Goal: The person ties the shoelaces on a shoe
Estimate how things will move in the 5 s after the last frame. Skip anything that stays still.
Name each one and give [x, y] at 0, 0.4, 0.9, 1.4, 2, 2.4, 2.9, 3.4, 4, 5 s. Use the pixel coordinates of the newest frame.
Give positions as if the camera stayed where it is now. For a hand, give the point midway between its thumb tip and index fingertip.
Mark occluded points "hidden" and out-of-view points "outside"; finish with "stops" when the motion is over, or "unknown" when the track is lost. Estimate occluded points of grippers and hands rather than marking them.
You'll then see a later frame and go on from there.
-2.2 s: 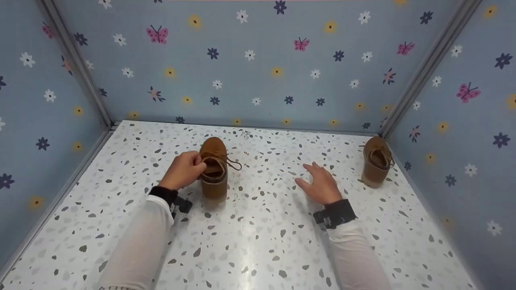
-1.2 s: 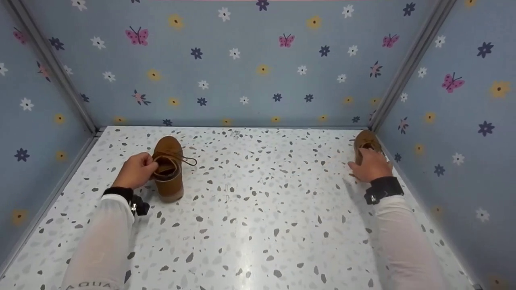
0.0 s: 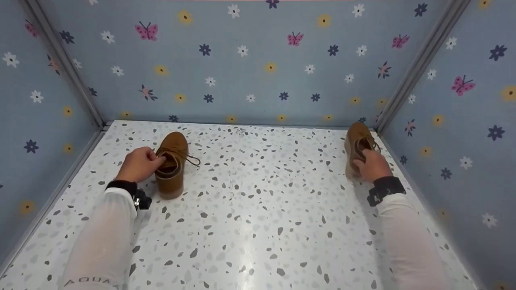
brown suede shoe: [360, 149] [343, 143] [310, 155] [284, 173] [270, 190] stops
brown shoelace: [370, 141] [353, 135] [320, 145] [301, 167] [287, 182] [285, 183] [285, 183] [285, 184] [280, 183] [272, 180]
left hand: [155, 157] [157, 150] [184, 147] [220, 153] [251, 158] [262, 167] [262, 167] [263, 158] [254, 147] [233, 142]
right hand: [351, 154] [336, 154] [307, 169] [281, 190] [262, 207] [259, 209] stops

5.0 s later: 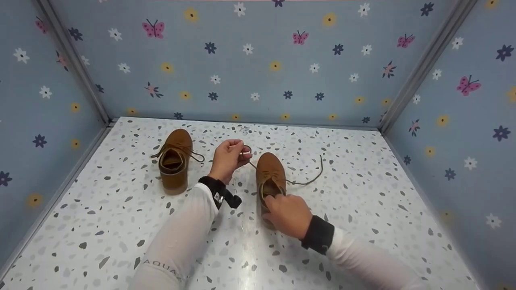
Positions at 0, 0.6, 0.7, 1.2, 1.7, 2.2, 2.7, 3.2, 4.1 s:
left hand: [237, 139] [234, 138] [235, 138] [232, 139] [234, 141] [242, 147] [239, 147] [242, 147] [244, 151]
right hand: [262, 209] [262, 208] [262, 209] [262, 209] [264, 198] [284, 173] [306, 177] [306, 179] [303, 172]

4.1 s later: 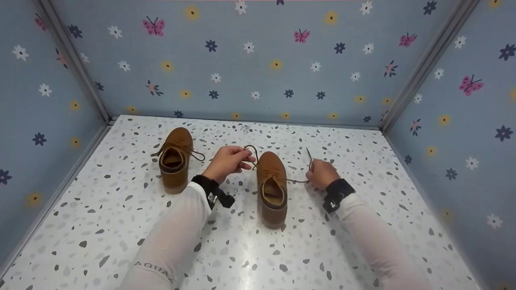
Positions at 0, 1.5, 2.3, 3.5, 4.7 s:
brown shoelace: [274, 176] [281, 169] [290, 157] [280, 162] [280, 161]
left hand: [245, 150] [265, 140] [283, 160] [269, 156] [269, 156]
right hand: [304, 171] [304, 138] [295, 126] [288, 137] [279, 163]

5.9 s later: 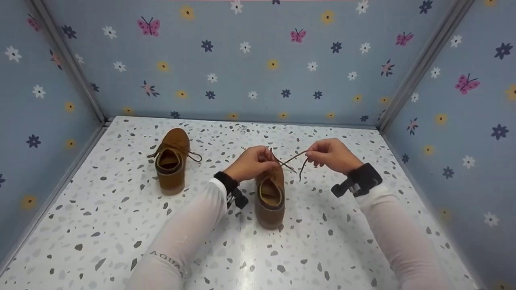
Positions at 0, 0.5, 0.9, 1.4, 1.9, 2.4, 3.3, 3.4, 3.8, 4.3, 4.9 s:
brown shoelace: [282, 164] [283, 164] [280, 161] [280, 161] [280, 161] [274, 166] [274, 164] [276, 163] [275, 164] [271, 168] [265, 170]
left hand: [269, 160] [268, 165] [268, 162] [267, 161] [265, 159] [262, 160] [259, 161] [260, 161] [260, 162] [258, 165] [256, 167]
right hand: [301, 152] [297, 148] [296, 148] [290, 151] [285, 156] [277, 176] [281, 167] [284, 165] [284, 163] [274, 159] [265, 166]

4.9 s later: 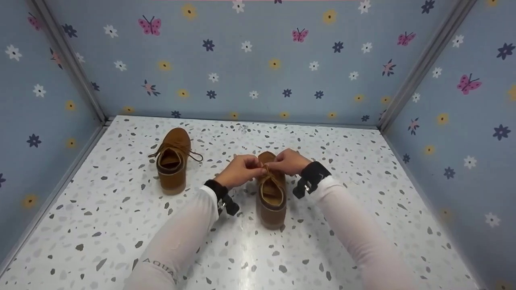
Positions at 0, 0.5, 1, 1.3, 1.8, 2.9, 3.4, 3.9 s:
left hand: [258, 167] [259, 167] [260, 165] [259, 163] [256, 157] [248, 147] [241, 144] [242, 144]
right hand: [267, 166] [266, 168] [267, 163] [268, 158] [281, 149] [287, 146] stops

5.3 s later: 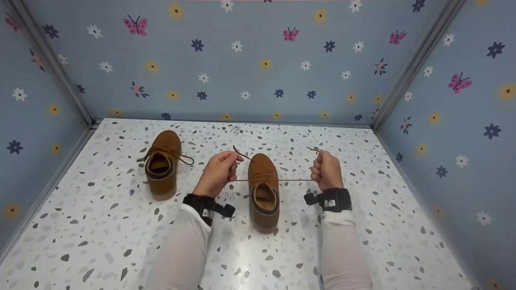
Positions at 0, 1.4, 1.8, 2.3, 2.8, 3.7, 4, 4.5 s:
brown shoelace: [266, 180] [266, 180] [265, 179] [266, 179] [266, 179] [265, 177] [265, 176] [256, 177]
left hand: [234, 153] [226, 155] [225, 155] [235, 163] [234, 164] [237, 168] [238, 173] [238, 175]
right hand: [315, 153] [312, 154] [305, 152] [302, 154] [301, 158] [284, 144] [267, 139] [239, 142]

